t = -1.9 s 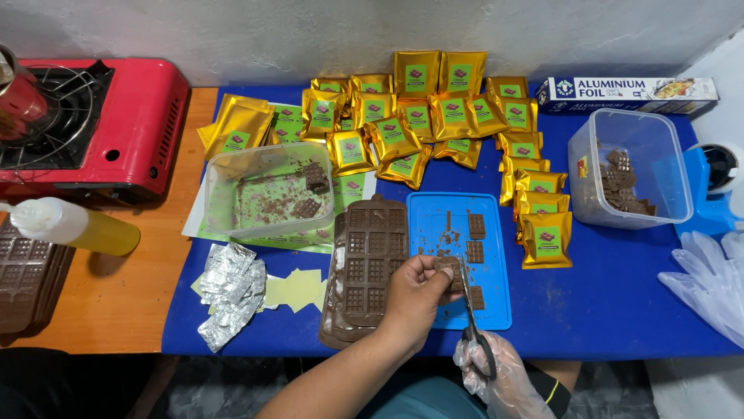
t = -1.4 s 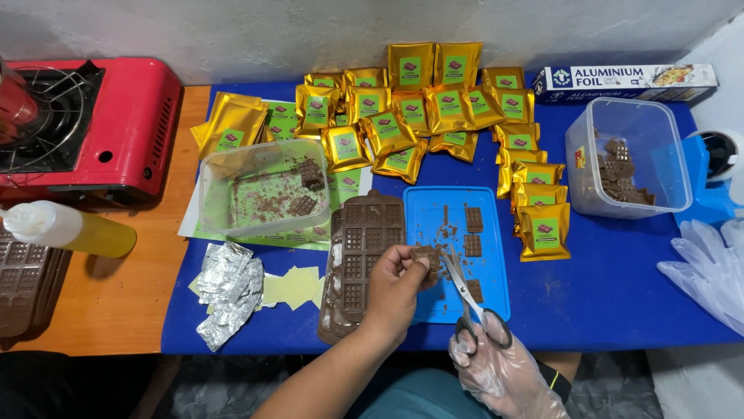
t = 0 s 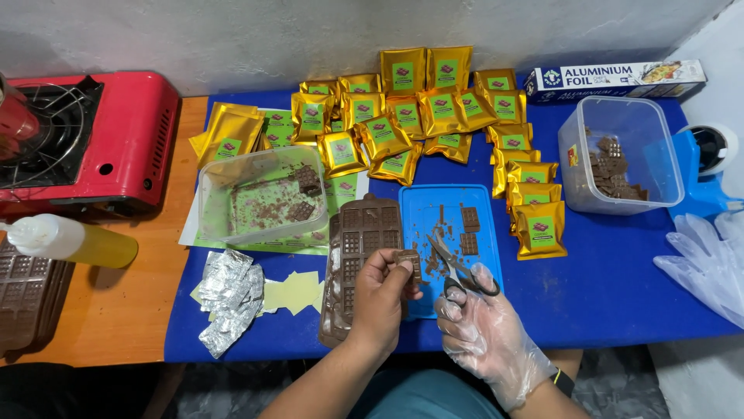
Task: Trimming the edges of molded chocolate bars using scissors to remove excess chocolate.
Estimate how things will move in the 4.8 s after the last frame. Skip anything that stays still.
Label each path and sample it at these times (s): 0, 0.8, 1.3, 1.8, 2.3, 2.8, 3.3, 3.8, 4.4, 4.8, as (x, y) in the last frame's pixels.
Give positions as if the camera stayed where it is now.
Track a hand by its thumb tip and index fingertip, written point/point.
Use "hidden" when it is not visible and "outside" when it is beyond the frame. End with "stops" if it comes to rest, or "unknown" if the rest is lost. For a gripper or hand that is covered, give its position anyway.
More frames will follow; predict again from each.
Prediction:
black-handled scissors: (455, 267) (481, 302) (469, 309) (466, 312) (465, 311) (463, 313) (461, 314) (462, 313) (447, 306) (452, 309)
small molded chocolate bar: (408, 267) (430, 259) (437, 262) (439, 264) (441, 266) (439, 265) (437, 266) (433, 269) (413, 253) (414, 255)
left hand: (407, 263)/(407, 264) (433, 263)/(437, 247) (438, 261)/(418, 235) (444, 264)/(422, 240) (446, 265)/(424, 242) (445, 266)/(423, 240) (442, 265)/(421, 243) (434, 266)/(421, 250) (416, 251)/(403, 237) (419, 254)/(405, 239)
right hand: (478, 268)/(460, 301) (477, 331)/(472, 339) (467, 341)/(466, 341) (465, 341)/(461, 342) (460, 336)/(460, 342) (456, 338)/(465, 344) (453, 342)/(468, 351) (458, 342)/(470, 348) (466, 315)/(463, 346) (469, 316)/(465, 348)

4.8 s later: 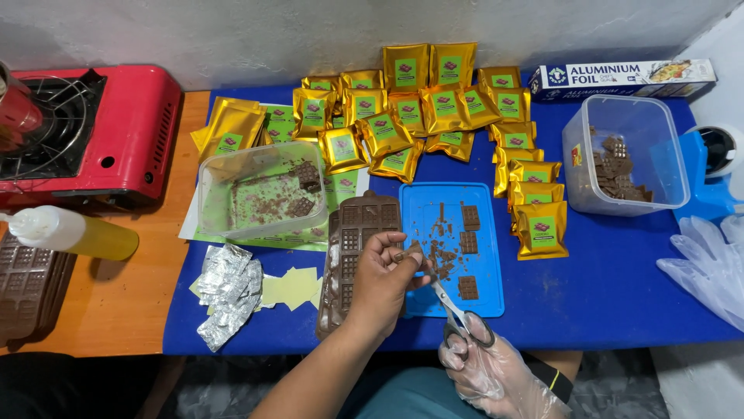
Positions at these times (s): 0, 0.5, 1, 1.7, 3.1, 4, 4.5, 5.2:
black-handled scissors: (451, 310) (452, 310) (459, 304) (460, 306) (464, 304) (466, 314) (460, 316) (457, 316)
small molded chocolate bar: (413, 255) (413, 254) (413, 257) (418, 260) (423, 264) (428, 259) (432, 262) (435, 265)
left hand: (418, 254)/(405, 239) (418, 255)/(405, 239) (419, 256)/(406, 240) (427, 260)/(416, 256) (431, 263)/(427, 254) (436, 268)/(441, 259) (440, 266)/(433, 260) (444, 270)/(437, 259)
right hand: (468, 317)/(463, 349) (460, 326)/(470, 343) (469, 318)/(463, 341) (471, 319)/(462, 344) (461, 332)/(463, 346) (467, 352)/(453, 340) (461, 354)/(452, 348) (451, 346)/(446, 345)

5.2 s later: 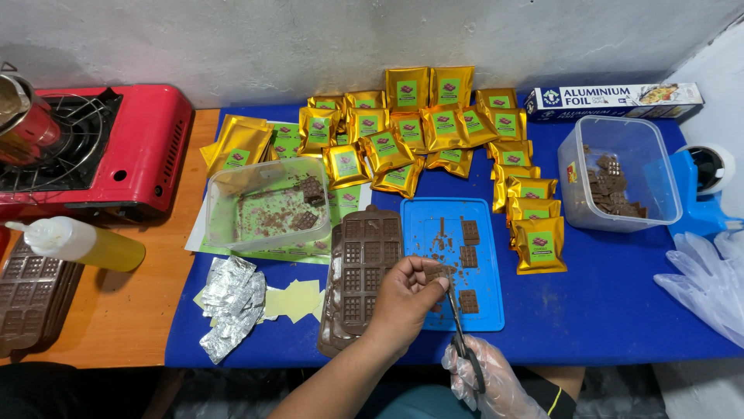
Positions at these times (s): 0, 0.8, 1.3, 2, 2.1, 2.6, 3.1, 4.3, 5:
black-handled scissors: (458, 327) (457, 328) (457, 328) (463, 312) (464, 306) (459, 314) (475, 320) (466, 321) (480, 322)
small molded chocolate bar: (436, 276) (436, 275) (434, 273) (421, 267) (418, 265) (420, 267) (421, 267) (427, 267) (432, 274)
left hand: (445, 280)/(438, 270) (441, 279)/(430, 261) (442, 278)/(429, 261) (430, 272)/(426, 259) (428, 270)/(424, 259) (430, 270)/(423, 261) (432, 270)/(426, 262) (434, 271)/(430, 257) (443, 283)/(431, 274)
right hand: (452, 357)/(448, 356) (448, 355)/(457, 357) (449, 366)/(461, 366) (483, 331)/(470, 352) (486, 326)/(465, 350) (482, 335)/(466, 356) (489, 344)/(469, 360) (476, 347)/(469, 355) (487, 353)/(472, 361)

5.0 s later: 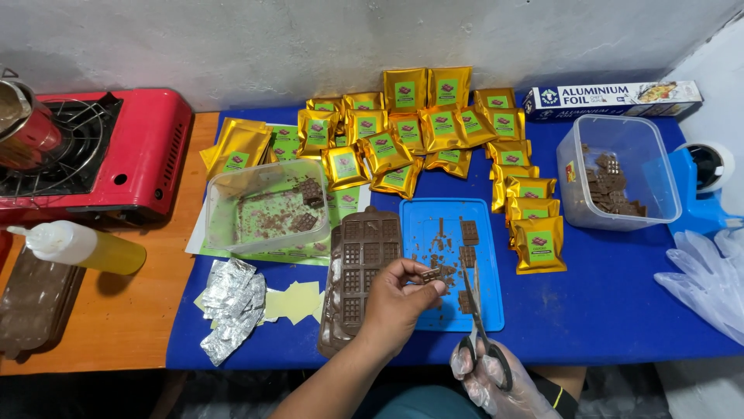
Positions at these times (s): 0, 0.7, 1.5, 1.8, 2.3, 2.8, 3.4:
black-handled scissors: (478, 324) (481, 324) (486, 324) (471, 328) (459, 325) (457, 330) (462, 322)
small molded chocolate bar: (429, 276) (438, 274) (433, 280) (439, 283) (439, 286) (439, 288) (431, 283)
left hand: (441, 284)/(428, 276) (441, 282)/(444, 270) (433, 281)/(440, 259) (442, 287)/(434, 249) (441, 284)/(431, 262) (442, 284)/(429, 263) (432, 278)/(421, 261)
right hand: (484, 354)/(470, 362) (482, 353)/(466, 357) (476, 350)/(470, 349) (460, 354)/(460, 351) (452, 350)/(455, 361) (452, 352)/(458, 362) (465, 342)/(458, 362)

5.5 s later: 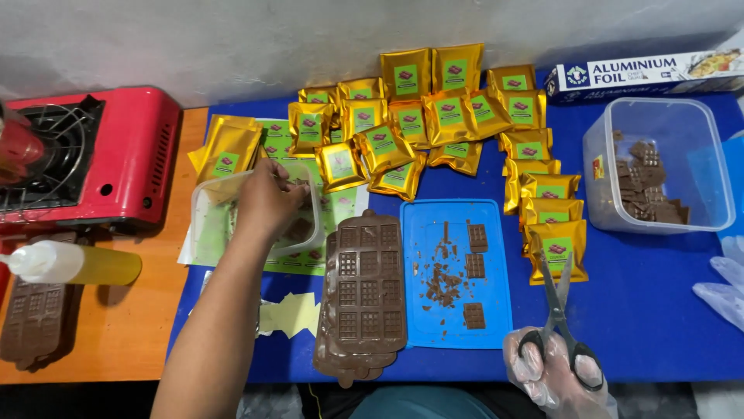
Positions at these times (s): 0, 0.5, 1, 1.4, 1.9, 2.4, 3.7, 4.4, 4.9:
black-handled scissors: hidden (553, 319) (523, 335) (526, 339) (526, 324) (527, 322) (521, 335) (490, 351) (480, 358)
small molded chocolate bar: (298, 190) (300, 197) (302, 205) stops
small molded chocolate bar: (474, 315) (474, 315) (474, 325) (475, 326) (464, 328) (457, 319) (459, 311) (445, 311) (444, 316)
left hand: (302, 192)/(284, 181) (340, 219)/(324, 211) (477, 345)/(463, 325) (479, 348)/(465, 329) (468, 345)/(471, 339) (462, 348)/(468, 326) (453, 315)/(442, 309) (442, 323)/(428, 301) (437, 318)/(442, 307)

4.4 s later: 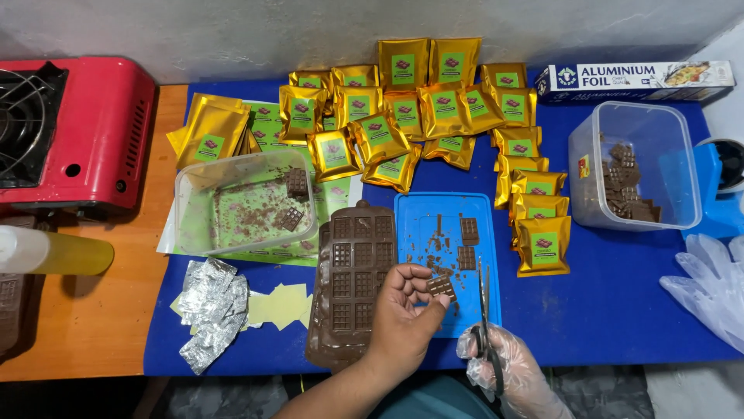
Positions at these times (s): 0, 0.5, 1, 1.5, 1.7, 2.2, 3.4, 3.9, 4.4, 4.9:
black-handled scissors: (485, 325) (475, 332) (468, 329) (469, 329) (470, 329) (468, 330) (477, 322) (472, 327) (468, 325) (466, 327)
right hand: (470, 358)/(471, 352) (467, 368)/(475, 362) (474, 366)/(466, 372) (478, 370)/(467, 373) (477, 370)/(466, 373) (465, 357)/(464, 365) (481, 362)/(469, 360) (467, 364)/(465, 359) (469, 366)/(464, 365) (467, 345)/(459, 358)

